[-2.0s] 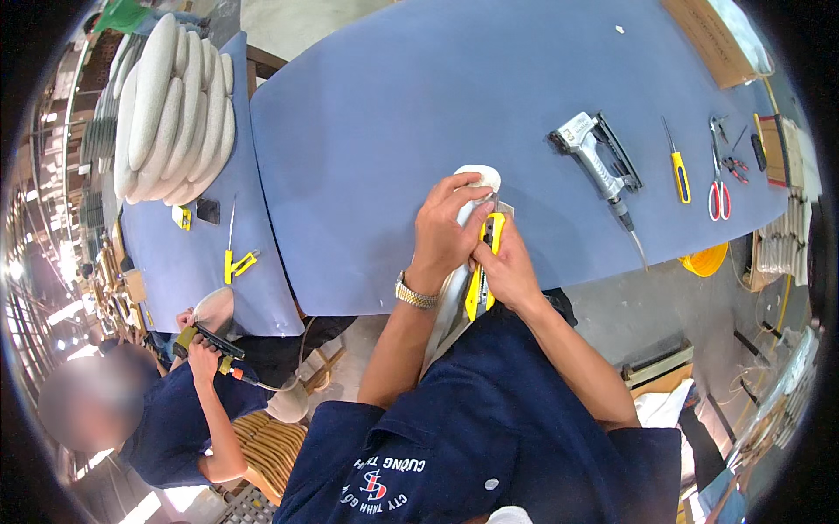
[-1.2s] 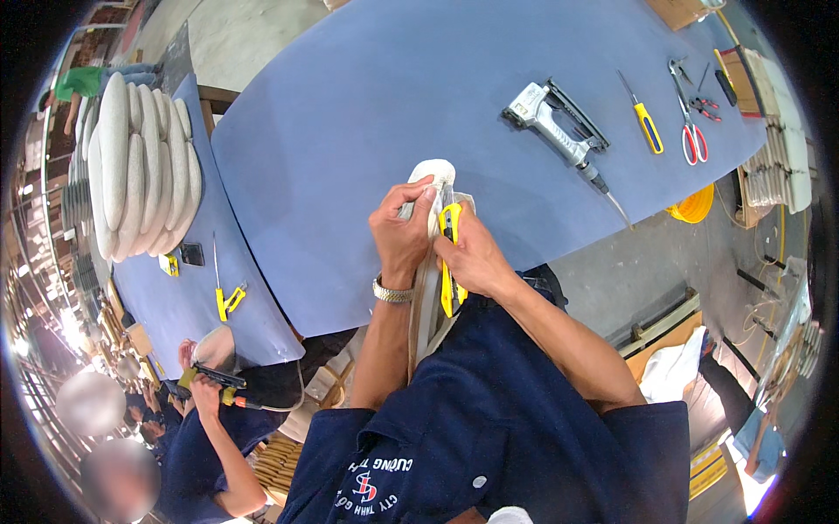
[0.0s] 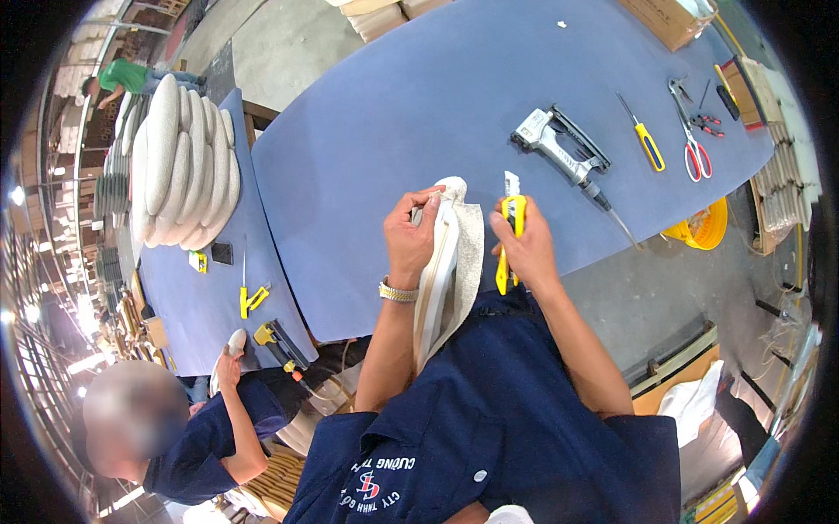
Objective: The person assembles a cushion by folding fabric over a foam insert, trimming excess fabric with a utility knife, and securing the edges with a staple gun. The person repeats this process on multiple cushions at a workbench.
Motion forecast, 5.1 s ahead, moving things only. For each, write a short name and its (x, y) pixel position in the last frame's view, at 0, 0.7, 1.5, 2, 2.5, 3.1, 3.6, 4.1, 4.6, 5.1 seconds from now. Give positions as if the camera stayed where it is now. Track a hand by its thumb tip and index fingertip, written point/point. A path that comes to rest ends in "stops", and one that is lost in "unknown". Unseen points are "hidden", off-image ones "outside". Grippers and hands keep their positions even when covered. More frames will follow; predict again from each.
beige fabric-covered foam cushion: (446, 272) (441, 277) (432, 282) (435, 281) (439, 279) (438, 281) (437, 285) (435, 287) (430, 283) (525, 230)
yellow utility knife: (510, 234) (415, 231) (416, 231) (421, 238) (430, 235) (432, 225) (435, 217) (434, 224) (433, 231) (627, 140)
left hand: (435, 197)/(438, 197) (421, 238)/(417, 216) (434, 234)/(425, 209) (441, 232)/(430, 211) (441, 235)/(434, 208) (440, 230)/(438, 205) (438, 232)/(442, 210) (440, 249)/(440, 214) (415, 233)/(397, 196) outside/(127, 470)
right hand: (489, 217)/(502, 215) (426, 267)/(434, 205) (456, 226)/(462, 232) (449, 217)/(457, 218) (455, 216)/(463, 220) (456, 217)/(462, 220) (461, 217)/(463, 218) (465, 213)/(474, 220) (496, 217)/(500, 210) (636, 172)/(643, 159)

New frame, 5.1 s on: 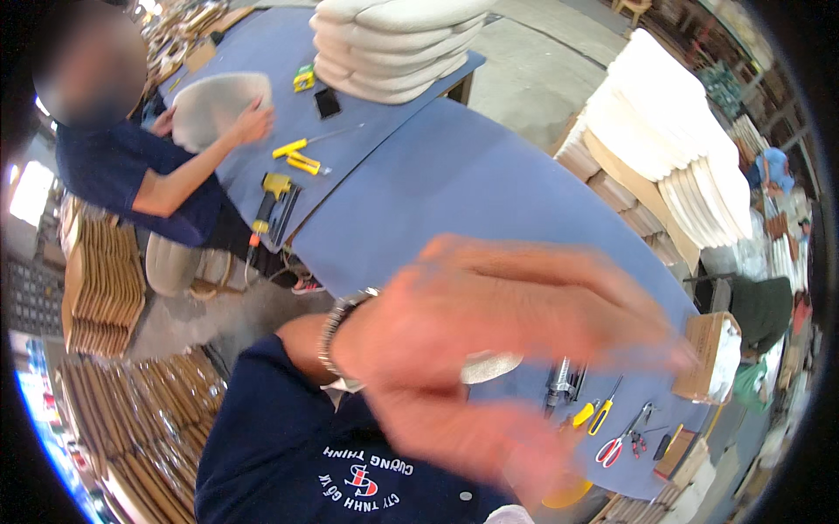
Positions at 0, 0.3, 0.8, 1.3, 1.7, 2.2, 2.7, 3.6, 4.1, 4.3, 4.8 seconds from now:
beige fabric-covered foam cushion: (480, 367) (444, 321) (422, 348) (455, 285) (442, 288) (420, 317) (480, 294) (498, 306) (497, 299) (490, 291) (476, 274)
left hand: (571, 490)/(663, 382) outside/(656, 512) (309, 330)/(326, 331) (357, 182)/(393, 196) (431, 257)/(444, 245) (438, 305)/(428, 281) (526, 315)/(508, 260) (376, 275)/(378, 252) (380, 276)/(382, 253) (377, 274)/(379, 251) (415, 277)/(416, 274)
right hand: (572, 416)/(582, 414) (617, 382)/(626, 381) (538, 291)/(514, 292) (550, 368)/(537, 358) (466, 350)/(468, 328) (435, 342)/(443, 322) (517, 298)/(495, 279) (525, 334)/(521, 338) (533, 332)/(531, 338) (530, 321)/(528, 327) (509, 293)/(508, 295)

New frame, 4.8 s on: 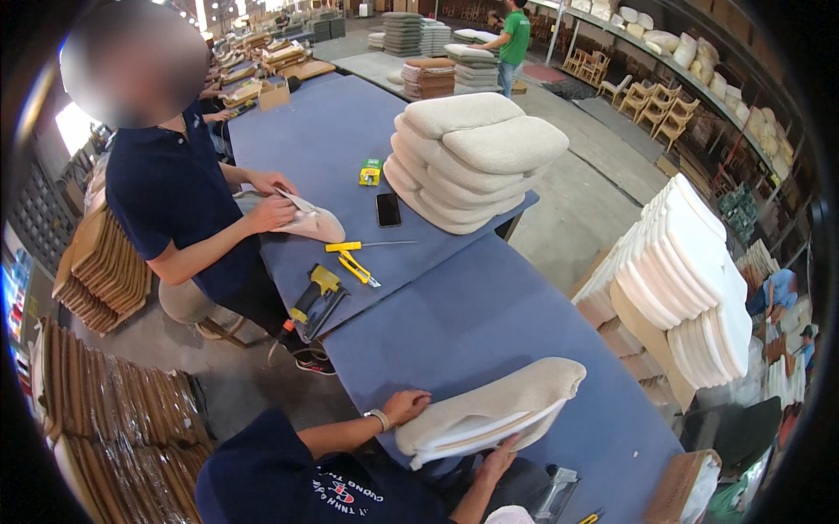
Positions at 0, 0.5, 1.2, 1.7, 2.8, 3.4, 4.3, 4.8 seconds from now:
beige fabric-covered foam cushion: (489, 414) (483, 444) (485, 462) (483, 472) (483, 472) (483, 472) (483, 387) (449, 404)
left hand: (430, 402)/(429, 397) (423, 445)/(425, 450) (420, 451)/(416, 459) (434, 427)/(418, 443) (417, 434)/(397, 434) (454, 432)/(441, 433) (440, 358)/(473, 355) (388, 359)/(401, 363)
right hand: (515, 436)/(511, 434) (509, 461)/(506, 458) (510, 480)/(509, 477) outside outside outside/(594, 511) (466, 408)/(479, 385) (447, 431)/(458, 416)

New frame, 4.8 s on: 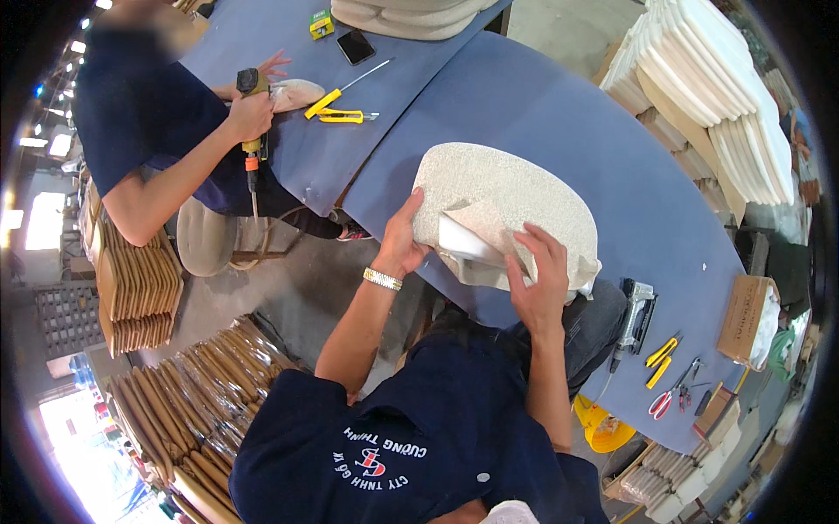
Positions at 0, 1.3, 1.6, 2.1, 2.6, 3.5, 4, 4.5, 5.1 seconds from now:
beige fabric-covered foam cushion: (505, 220) (548, 229) (569, 169) (537, 265) (559, 258) (558, 261) (565, 262) (568, 257) (561, 250)
left hand: (418, 188)/(436, 189) (463, 211)/(473, 207) (532, 134)/(531, 104) (567, 232)/(568, 219) (576, 209)/(572, 199) (579, 215)/(571, 199) (609, 183)/(607, 163) (602, 183)/(597, 180) (588, 191)/(588, 182)
right hand: (512, 256)/(521, 232) (549, 251)/(549, 212) (584, 186)/(607, 184) (561, 231)/(578, 235) (571, 235)/(587, 235) (588, 247)/(592, 244) (615, 249)/(618, 248) (623, 242)/(629, 239) (661, 350)/(670, 350)

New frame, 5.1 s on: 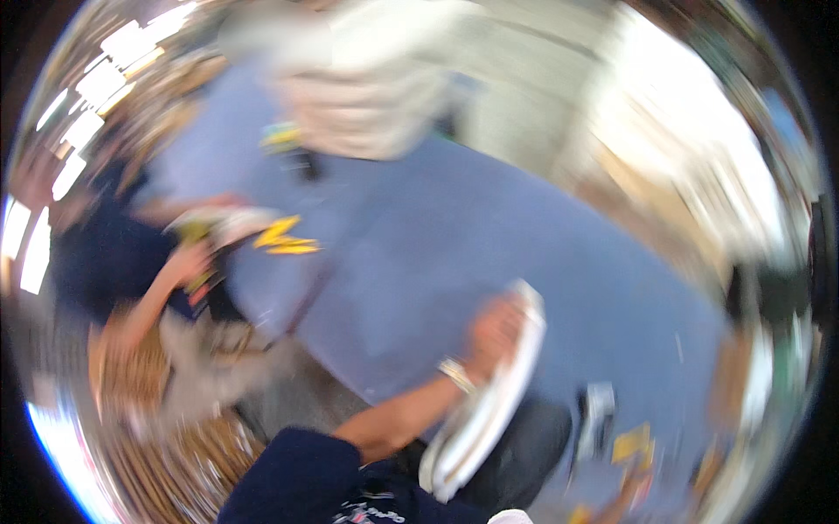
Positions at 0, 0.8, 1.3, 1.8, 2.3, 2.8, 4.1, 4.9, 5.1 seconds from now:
yellow utility knife: (629, 441) (632, 441) (585, 371) (530, 344) (528, 318) (541, 328) (565, 330) (538, 355) (537, 354)
left hand: (522, 322)/(524, 311) (507, 324)/(511, 316) (507, 314)/(507, 312) (518, 363)/(522, 345) (499, 328)/(503, 314) (499, 369)/(494, 358) (523, 316)/(524, 307) (514, 309)/(513, 305) (513, 308)/(512, 305)
right hand: (640, 434)/(651, 431) (630, 437)/(636, 443) (564, 363)/(566, 358) (542, 339)/(545, 335) (536, 326)/(548, 319) (554, 309)/(555, 319) (550, 311)/(555, 319) (525, 339)/(536, 338) (526, 335)/(536, 337)

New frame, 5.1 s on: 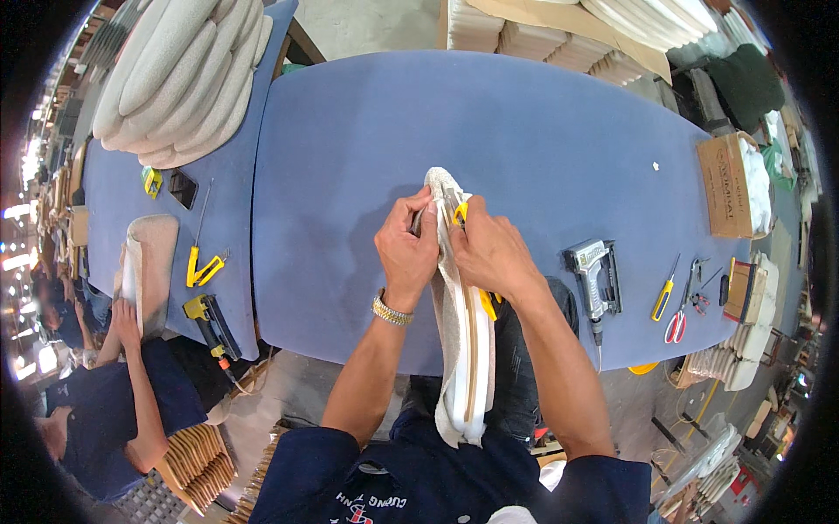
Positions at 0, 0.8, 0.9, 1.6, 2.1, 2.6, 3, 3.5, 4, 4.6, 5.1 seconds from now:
beige fabric-covered foam cushion: (461, 309) (466, 309) (466, 310) (464, 314) (462, 312) (466, 308) (448, 306) (389, 345) (395, 337) (390, 371) (401, 363)
yellow utility knife: (473, 254) (482, 244) (483, 244) (488, 257) (481, 256) (601, 240) (613, 264) stops
left hand: (430, 204)/(429, 200) (438, 200)/(434, 197) (437, 200)/(433, 196) (444, 204)/(433, 195) (432, 195)/(426, 185) (441, 186)/(433, 169) (394, 143)/(413, 162) (227, 257)/(263, 264) (250, 315)/(272, 313) (247, 344)/(260, 348) (276, 372)/(291, 360)
right hand: (459, 229)/(476, 223) (463, 224)/(476, 219) (462, 219)/(477, 218) (467, 240)/(478, 230) (461, 235)/(475, 220) (592, 242)/(601, 231) (503, 312)/(509, 292) (482, 308)/(482, 290) (450, 332)/(452, 298) (478, 416)/(486, 404) (482, 399)/(493, 365)

